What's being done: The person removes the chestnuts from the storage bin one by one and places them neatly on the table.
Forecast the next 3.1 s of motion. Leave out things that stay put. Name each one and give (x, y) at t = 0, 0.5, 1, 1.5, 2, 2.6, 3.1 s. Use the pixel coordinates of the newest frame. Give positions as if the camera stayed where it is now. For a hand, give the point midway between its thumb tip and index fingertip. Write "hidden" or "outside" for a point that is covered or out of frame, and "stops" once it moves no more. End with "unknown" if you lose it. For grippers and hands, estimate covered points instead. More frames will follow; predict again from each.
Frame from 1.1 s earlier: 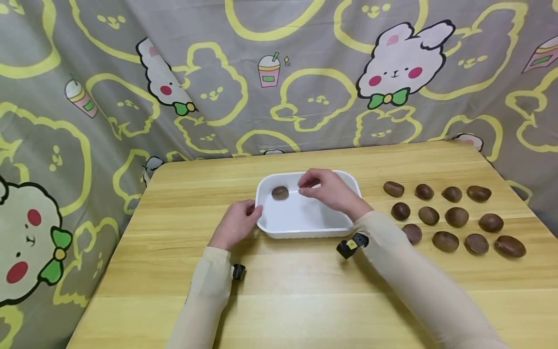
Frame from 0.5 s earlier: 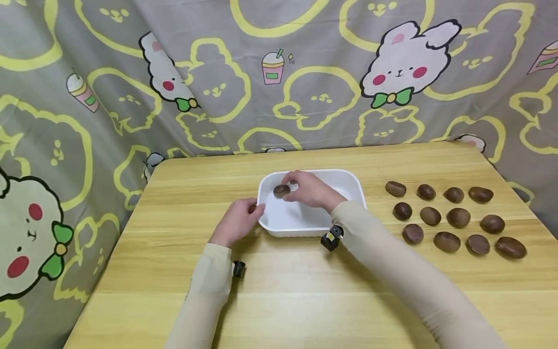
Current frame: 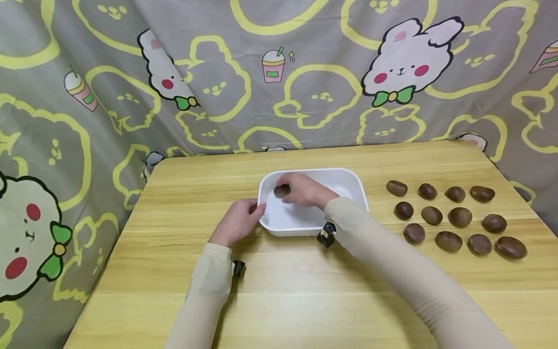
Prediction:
brown chestnut: (282, 191) (284, 197) (286, 197) (303, 186) (349, 163) (400, 159) hidden
right hand: (280, 193) (283, 196) (284, 197) (303, 185) (351, 162) (401, 156) unknown

